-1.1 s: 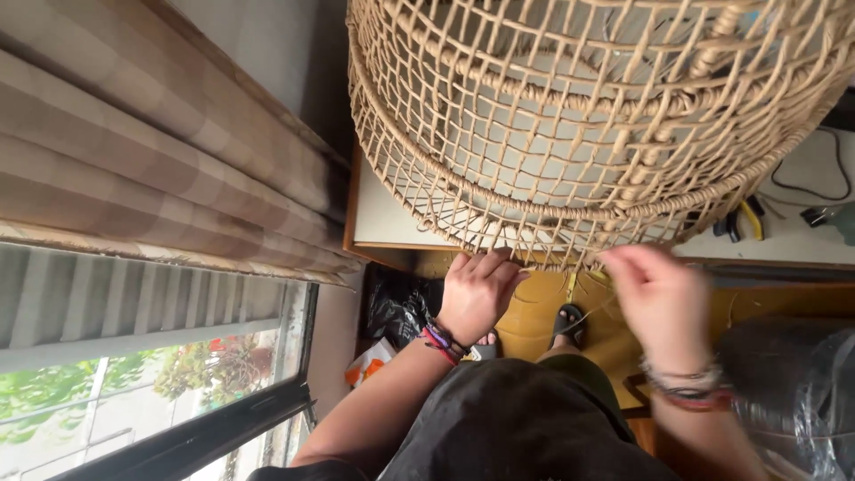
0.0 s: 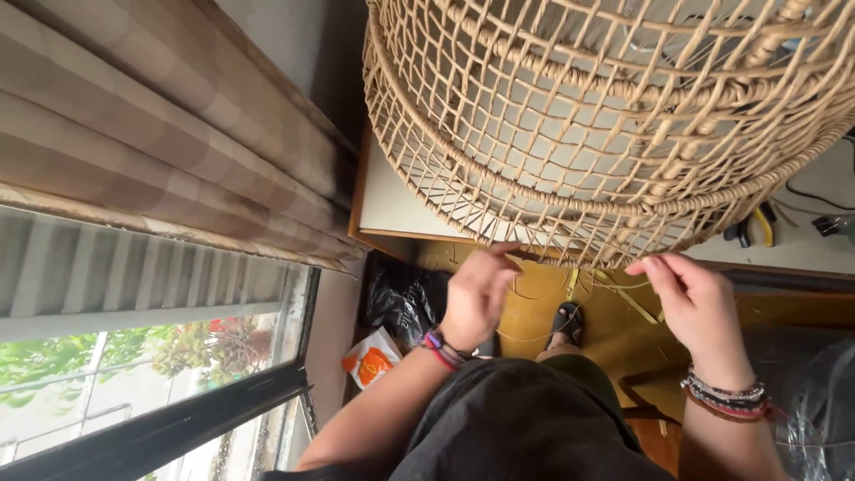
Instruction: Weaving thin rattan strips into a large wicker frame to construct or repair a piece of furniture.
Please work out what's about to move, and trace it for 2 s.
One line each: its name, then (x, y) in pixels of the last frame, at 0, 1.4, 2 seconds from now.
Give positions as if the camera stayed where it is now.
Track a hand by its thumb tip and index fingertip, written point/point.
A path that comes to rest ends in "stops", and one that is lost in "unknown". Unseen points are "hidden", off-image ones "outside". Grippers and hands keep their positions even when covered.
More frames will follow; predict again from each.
thin rattan strip: (608, 285) (511, 279) (506, 278)
left hand: (510, 270)/(517, 277) (474, 229)/(477, 224) (477, 206)/(472, 216)
right hand: (649, 267)/(630, 273) (546, 257)/(544, 242) (527, 234)/(539, 236)

